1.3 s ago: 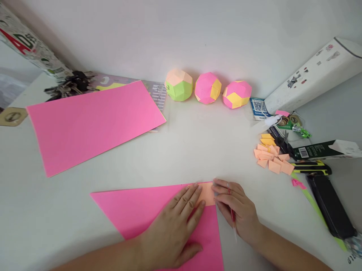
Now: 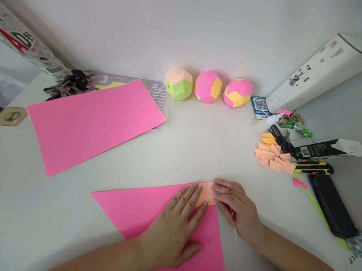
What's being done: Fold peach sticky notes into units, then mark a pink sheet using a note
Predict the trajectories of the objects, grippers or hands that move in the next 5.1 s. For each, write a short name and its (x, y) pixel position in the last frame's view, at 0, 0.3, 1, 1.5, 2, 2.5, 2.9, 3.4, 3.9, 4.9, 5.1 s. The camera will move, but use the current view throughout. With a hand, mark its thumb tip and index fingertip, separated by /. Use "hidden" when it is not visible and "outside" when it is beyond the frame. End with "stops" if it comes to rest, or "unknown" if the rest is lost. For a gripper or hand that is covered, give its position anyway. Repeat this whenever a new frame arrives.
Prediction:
thin red pen refill: (232, 212) (232, 211) (231, 210) (232, 210) (232, 210) (233, 207) (237, 205) (210, 186) (208, 185) (208, 187) (210, 181)
left hand: (199, 241)/(209, 204) (199, 241)/(210, 204) (200, 243)/(205, 206) (200, 241)/(204, 206) (202, 242)/(205, 206) (204, 244)/(205, 205) (205, 243)/(205, 203) (206, 239)/(204, 196) stops
right hand: (220, 198)/(214, 200) (220, 199)/(214, 200) (219, 198)/(214, 198) (219, 198)/(214, 198) (220, 198)/(215, 199) (219, 197)/(215, 196) (230, 189)/(204, 190) (191, 183)/(196, 190) (189, 182)/(194, 190) (189, 183)/(194, 190) (190, 178)/(196, 184)

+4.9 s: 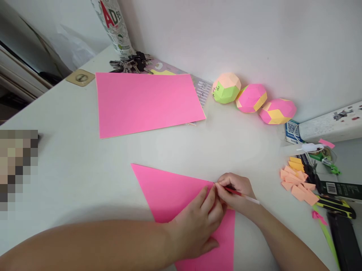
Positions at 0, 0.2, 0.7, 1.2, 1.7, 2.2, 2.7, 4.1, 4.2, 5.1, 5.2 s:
peach sticky note: (222, 200) (223, 198) (223, 183) (220, 172) (220, 233) (222, 228) (223, 229) (222, 238) stops
thin red pen refill: (238, 194) (241, 189) (267, 171) (234, 211) (249, 269) (248, 250) (253, 250) (253, 251) (253, 250) (253, 248) (252, 245)
left hand: (221, 242)/(227, 201) (222, 244)/(225, 202) (220, 226)/(221, 191) (209, 182)/(218, 172) (206, 174)/(213, 172) (210, 229)/(220, 222) (211, 237)/(214, 233) (211, 238)/(212, 237) stops
right hand: (218, 184)/(222, 193) (221, 181)/(226, 187) (253, 155)/(252, 158) (224, 193)/(218, 180) (237, 248)/(224, 251) (236, 234)/(227, 233) (239, 230)/(233, 225) (236, 236)/(233, 234) (236, 237)/(232, 232) (236, 236)/(235, 230) (235, 235)/(235, 225)

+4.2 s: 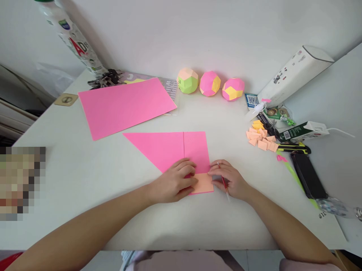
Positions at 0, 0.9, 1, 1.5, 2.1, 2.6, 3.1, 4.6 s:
right hand: (213, 180)/(208, 176) (213, 180)/(209, 173) (213, 179)/(209, 171) (214, 179)/(209, 171) (213, 179)/(209, 173) (212, 179)/(208, 173) (213, 179)/(209, 173) (217, 178)/(213, 184)

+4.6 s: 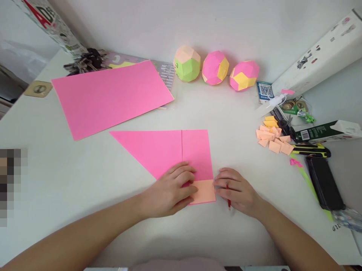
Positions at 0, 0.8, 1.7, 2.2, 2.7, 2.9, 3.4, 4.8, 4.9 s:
thin red pen refill: (228, 199) (229, 200) (229, 199) (222, 196) (223, 201) (231, 243) (210, 218) stops
right hand: (220, 189)/(215, 197) (221, 189)/(215, 196) (220, 188)/(214, 194) (212, 187)/(209, 191) (212, 192)/(210, 194) (225, 224)/(199, 227) (194, 209)/(200, 219) stops

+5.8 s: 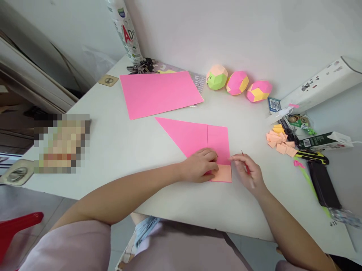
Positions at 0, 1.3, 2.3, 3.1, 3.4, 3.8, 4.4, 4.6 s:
peach sticky note: (222, 173) (223, 176) (219, 177) (223, 180) (226, 180) (228, 180) (232, 177) (244, 172)
creased pink paper sheet: (204, 145) (204, 151) (203, 153) (189, 163) (192, 165) (193, 166) (194, 168) (205, 174)
thin red pen refill: (248, 169) (237, 176) (230, 189) (234, 190) (239, 178) (241, 178) (243, 178) (259, 172)
left hand: (213, 173)/(215, 173) (209, 136)/(200, 126) (190, 149)/(187, 154) (175, 189)/(181, 173) (187, 171)/(195, 152) (188, 172)/(195, 152) (190, 172)/(198, 153) (200, 179)/(208, 158)
right hand: (236, 161)/(232, 159) (229, 174)/(227, 168) (229, 174)/(220, 172) (234, 177)/(226, 173) (238, 178)/(231, 172) (241, 179)/(234, 175) (243, 179)/(239, 178) (252, 172)/(254, 173)

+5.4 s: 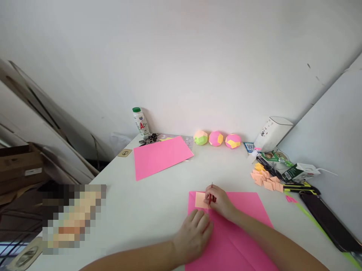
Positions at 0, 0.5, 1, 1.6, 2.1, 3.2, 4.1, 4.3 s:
peach sticky note: (203, 200) (201, 200) (197, 199) (197, 199) (197, 199) (195, 199) (193, 196) (193, 196)
creased pink paper sheet: (231, 233) (227, 216) stops
thin red pen refill: (210, 197) (209, 199) (209, 200) (208, 202) stops
left hand: (207, 231)/(211, 223) (205, 242)/(206, 206) (206, 231)/(197, 206) (205, 234)/(202, 206) (206, 239)/(201, 205) (206, 233)/(195, 210) (183, 198)/(185, 207) (184, 195)/(185, 204)
right hand: (208, 200)/(208, 201) (210, 195)/(206, 201) (206, 196)/(202, 200) (203, 198)/(201, 200) (204, 201)/(200, 202) (204, 199)/(200, 203) (203, 200)/(200, 202) (201, 202)/(200, 202)

